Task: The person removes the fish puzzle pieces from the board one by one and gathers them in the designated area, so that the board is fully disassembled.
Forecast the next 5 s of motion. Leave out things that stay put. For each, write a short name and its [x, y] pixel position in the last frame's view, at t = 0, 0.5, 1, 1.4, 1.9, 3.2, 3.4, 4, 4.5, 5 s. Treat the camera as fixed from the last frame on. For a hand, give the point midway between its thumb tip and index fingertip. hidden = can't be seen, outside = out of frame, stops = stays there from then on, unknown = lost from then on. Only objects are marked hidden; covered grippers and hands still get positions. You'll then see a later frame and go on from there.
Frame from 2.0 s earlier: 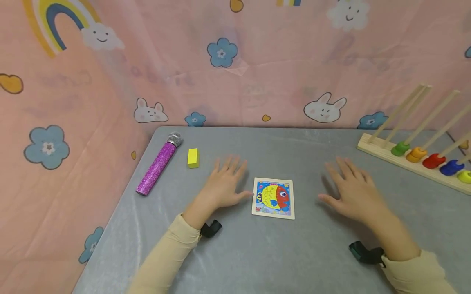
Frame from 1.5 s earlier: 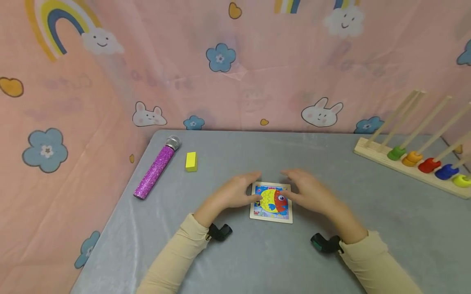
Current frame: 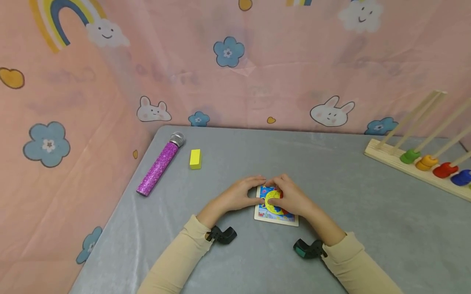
blue corner puzzle piece with yellow patch: [267, 192] [267, 191] [267, 191] [268, 190] [270, 189] [339, 175] stops
right hand: [273, 193] [273, 192] [273, 190] [275, 189] [278, 188] [346, 173] [346, 173] [346, 174] [344, 170] [322, 173]

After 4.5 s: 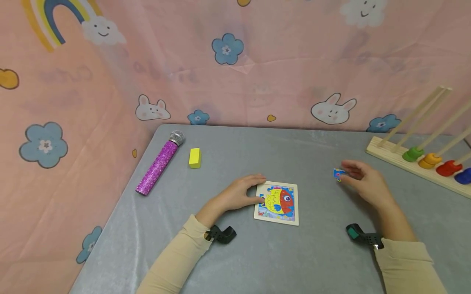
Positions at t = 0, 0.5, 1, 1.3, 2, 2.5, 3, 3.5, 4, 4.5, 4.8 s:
right hand: [345, 168] [322, 172] [294, 179] [281, 183] [279, 191] [280, 192] [280, 192] [280, 191] [280, 191] [281, 188] [284, 185]

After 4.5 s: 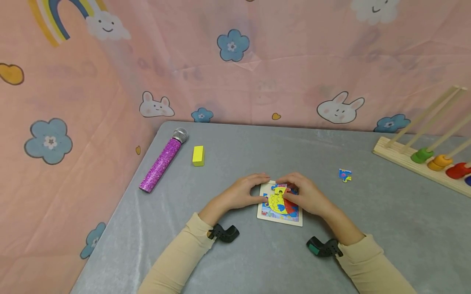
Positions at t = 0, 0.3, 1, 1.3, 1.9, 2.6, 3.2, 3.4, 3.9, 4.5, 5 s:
yellow, red and blue edge puzzle piece: [280, 189] [285, 186] [324, 178] [351, 174] [371, 178] stops
right hand: [285, 188] [288, 185] [327, 177] [354, 172] [375, 176] [374, 177] [373, 170] [362, 169] [330, 173] [299, 186] [294, 194]

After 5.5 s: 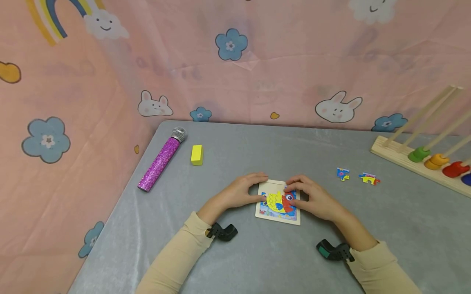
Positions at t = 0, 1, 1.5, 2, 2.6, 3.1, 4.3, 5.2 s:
blue and red corner puzzle piece: [291, 194] [290, 192] [291, 192] [294, 188] [334, 179] [381, 179] [394, 184] [394, 184]
right hand: [292, 197] [294, 191] [296, 190] [298, 186] [337, 176] [383, 176] [393, 174] [296, 187]

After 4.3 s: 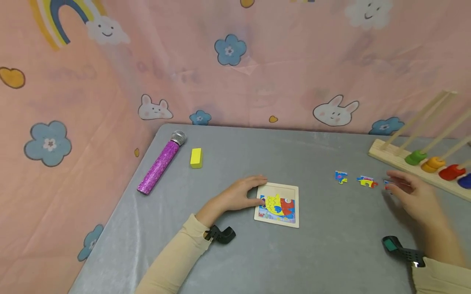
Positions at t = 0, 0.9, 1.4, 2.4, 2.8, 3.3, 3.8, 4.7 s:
yellow and blue fish-tail puzzle piece: [268, 202] [268, 202] [268, 202] [268, 202] [268, 201] [268, 201] [270, 199] [325, 192]
right hand: [391, 177] [295, 190] [274, 196] [271, 202] [271, 202] [271, 201] [274, 198] [327, 191]

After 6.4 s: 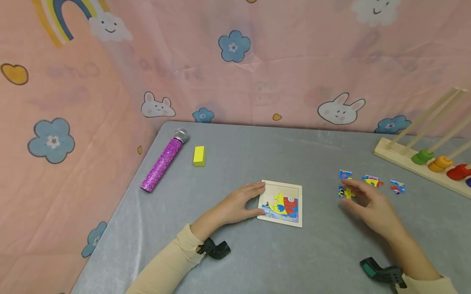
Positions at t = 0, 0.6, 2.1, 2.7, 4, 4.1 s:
right hand: [345, 190] [315, 193] [286, 200] [287, 200] [291, 195] [292, 194]

